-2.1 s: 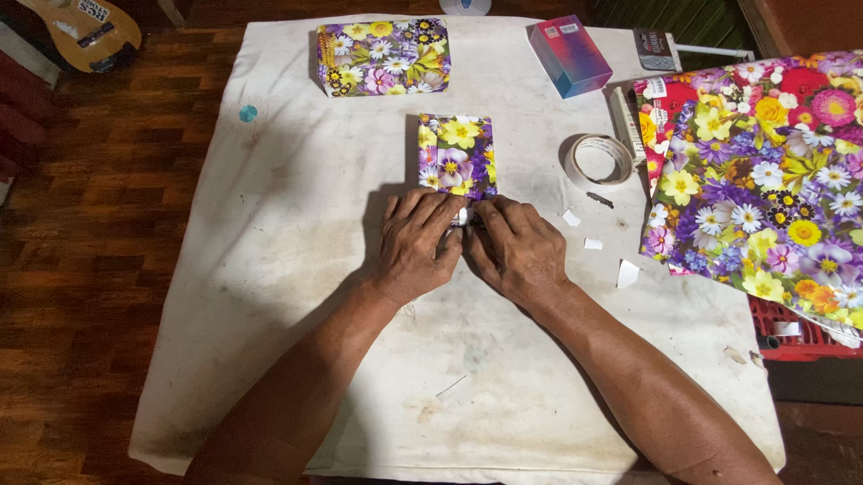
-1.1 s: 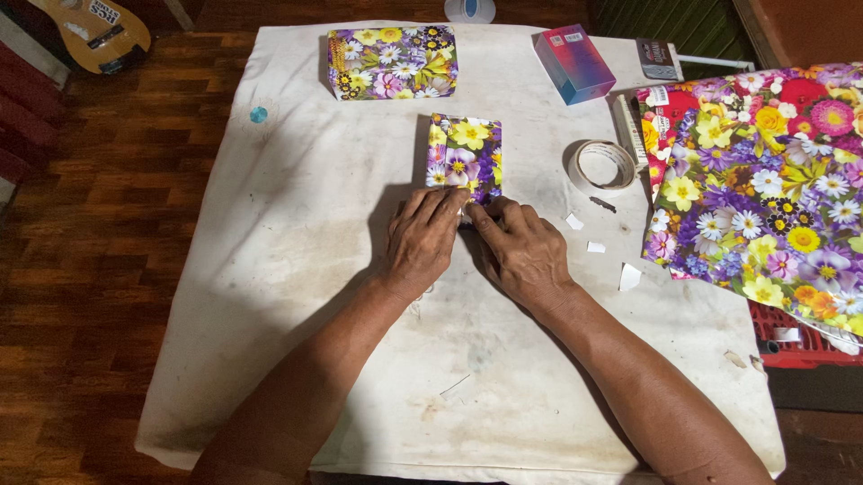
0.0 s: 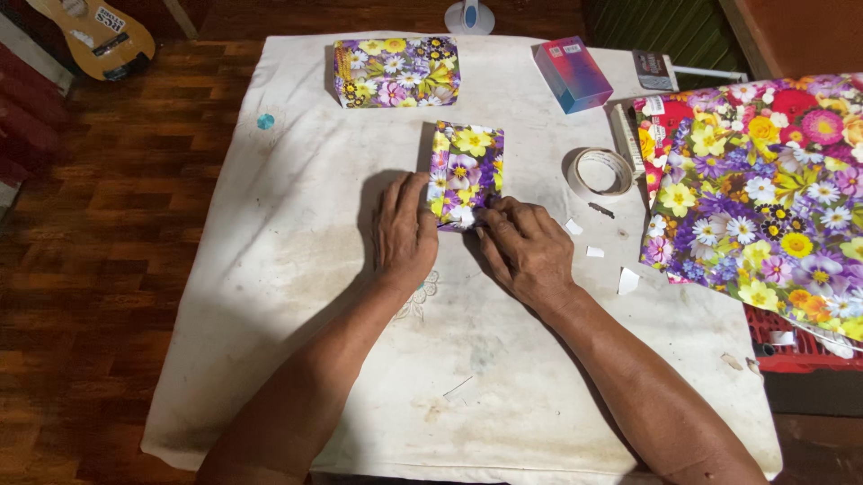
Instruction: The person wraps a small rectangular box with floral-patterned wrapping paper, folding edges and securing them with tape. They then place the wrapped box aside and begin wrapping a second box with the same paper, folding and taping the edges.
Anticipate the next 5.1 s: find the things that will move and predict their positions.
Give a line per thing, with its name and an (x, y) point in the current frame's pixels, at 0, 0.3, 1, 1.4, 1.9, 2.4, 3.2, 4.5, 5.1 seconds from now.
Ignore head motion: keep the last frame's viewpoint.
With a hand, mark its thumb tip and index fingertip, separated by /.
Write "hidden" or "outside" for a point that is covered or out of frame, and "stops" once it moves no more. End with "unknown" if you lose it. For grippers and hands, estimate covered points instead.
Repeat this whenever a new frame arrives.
small box wrapped in floral paper: (465, 176) (466, 176) (466, 173) (470, 173) (471, 174) (472, 175) (473, 177) (484, 185) (497, 146)
left hand: (422, 208)/(422, 175) (420, 206)/(429, 184) (422, 202)/(431, 185) (425, 201)/(433, 186) (427, 200)/(434, 186) (428, 200)/(435, 185) (432, 202)/(432, 183) (450, 220)/(444, 190) (417, 191)/(406, 171)
right hand: (484, 232)/(487, 212) (483, 236)/(486, 211) (473, 225)/(476, 204) (469, 225)/(475, 202) (470, 222)/(477, 200) (471, 223)/(477, 201) (510, 194)/(537, 168) (517, 192)/(518, 189) (523, 193)/(546, 159)

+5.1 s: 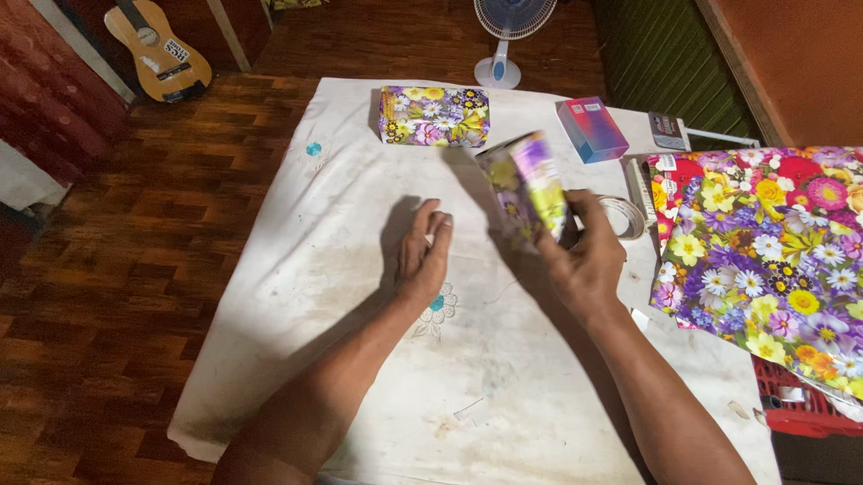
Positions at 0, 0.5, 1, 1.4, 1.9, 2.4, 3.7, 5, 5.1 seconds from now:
small box wrapped in floral paper: (523, 189) (501, 226) (503, 229) (498, 233) (500, 247) (499, 277) (499, 279) (489, 278) (488, 278)
left hand: (446, 224)/(435, 206) (441, 226)/(429, 209) (453, 233)/(448, 225) (452, 233)/(442, 219) (451, 234)/(449, 223) (478, 256)/(467, 227) stops
right hand: (544, 233)/(567, 204) (528, 250)/(540, 223) (545, 235)/(556, 223) (539, 240)/(556, 222) (556, 232)/(573, 207) (522, 252)/(522, 254) (495, 217)/(499, 216) stops

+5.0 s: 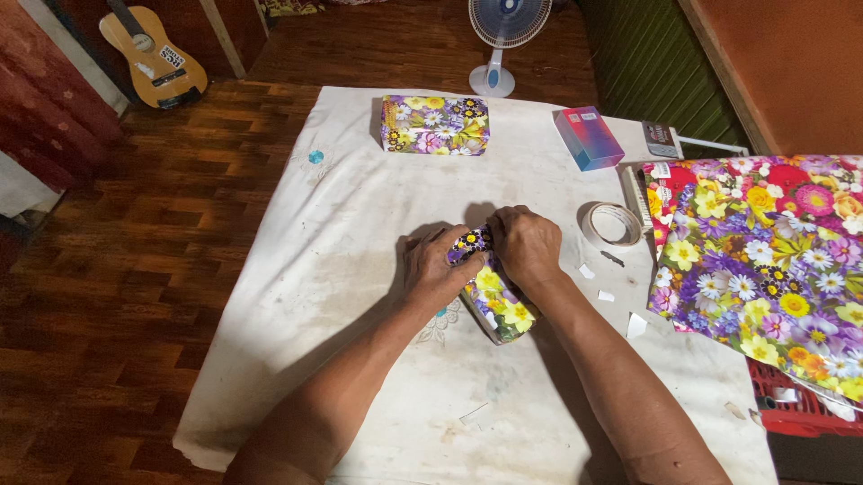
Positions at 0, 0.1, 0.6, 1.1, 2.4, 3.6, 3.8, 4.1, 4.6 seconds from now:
small box wrapped in floral paper: (491, 283) (490, 283) (493, 281) (495, 282) (494, 283) (496, 280) (496, 275) (507, 261) (500, 272)
left hand: (482, 260)/(466, 236) (481, 260)/(466, 236) (483, 259)/(471, 233) (485, 259)/(471, 233) (484, 260)/(470, 232) (478, 248)/(463, 225) (457, 228)/(455, 220) (457, 228)/(446, 217) (457, 229)/(454, 225)
right hand: (492, 220)/(499, 222) (492, 222)/(499, 222) (533, 267)/(539, 264) (528, 256)/(532, 254) (524, 255)/(530, 253) (545, 293)/(561, 277) (552, 272)/(572, 253) (557, 258)/(574, 257) (547, 250)/(555, 253)

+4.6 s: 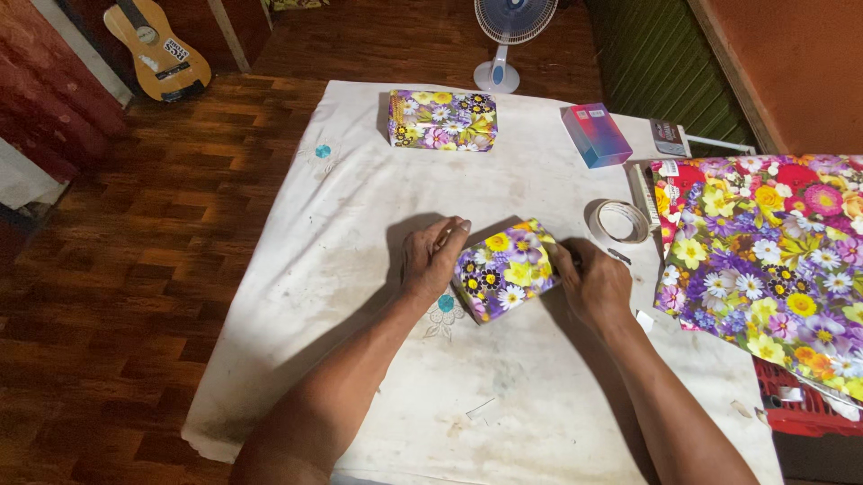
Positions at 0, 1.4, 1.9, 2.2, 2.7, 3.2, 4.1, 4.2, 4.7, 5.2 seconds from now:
left hand: (463, 225)/(460, 221) (475, 248)/(455, 209) (477, 245)/(471, 219) (478, 244)/(476, 222) stops
right hand: (554, 247)/(561, 250) (523, 223)/(524, 230) (530, 236)/(531, 250) (538, 276)/(537, 282) (531, 228)/(530, 235) (533, 248)/(532, 260) (530, 225)/(530, 231) (526, 224)/(530, 232) (537, 278)/(542, 289) (529, 234)/(535, 244)

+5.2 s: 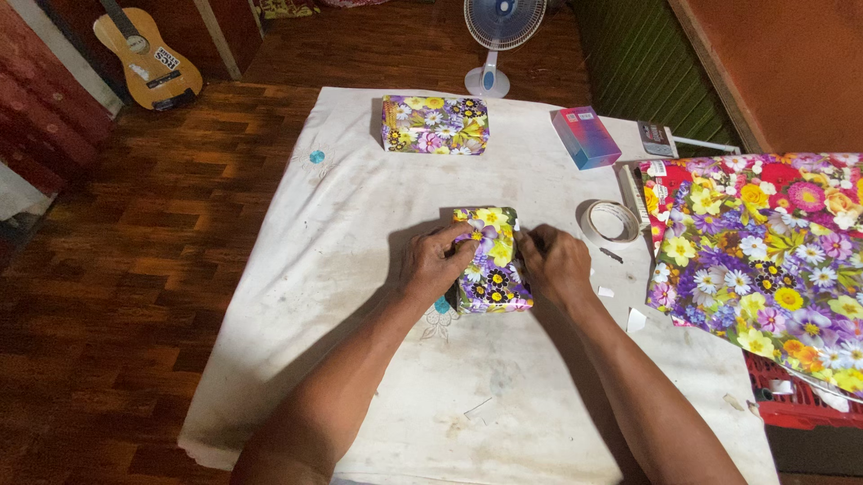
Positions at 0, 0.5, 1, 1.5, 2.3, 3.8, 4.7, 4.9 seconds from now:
right hand: (521, 234)/(528, 245) (525, 267)/(538, 286) (519, 227)/(529, 243) (524, 254)/(536, 270) (514, 212)/(521, 214) (516, 219)/(526, 228) (523, 243)/(532, 257) (517, 217)/(523, 233)

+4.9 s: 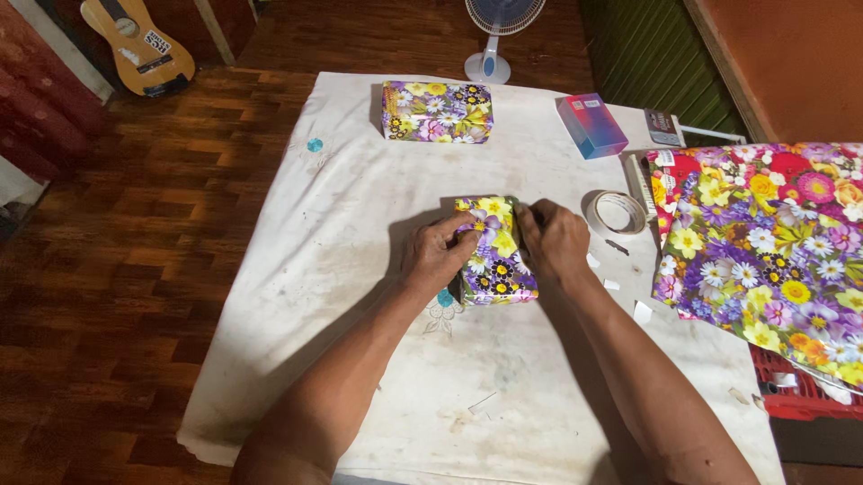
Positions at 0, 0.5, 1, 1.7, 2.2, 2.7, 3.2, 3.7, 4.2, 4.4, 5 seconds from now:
small box wrapped in floral paper: (495, 249) (491, 252) (493, 251) (491, 252) (492, 252) (490, 250) (511, 253) stops
left hand: (477, 236)/(475, 218) (475, 239)/(472, 221) (477, 238)/(473, 221) (474, 238)/(474, 224) (473, 236)/(474, 225) (470, 237)/(472, 223) (487, 247)/(469, 214) (490, 252)/(479, 228) stops
right hand: (521, 208)/(527, 224) (536, 278)/(540, 287) (505, 308)/(503, 287) (531, 314)/(520, 290) (490, 314)/(478, 292) (529, 307)/(522, 286) (499, 325)/(504, 306) (566, 241)/(570, 234) (541, 213)/(549, 215) (560, 232)/(565, 235) (559, 249)/(568, 246)

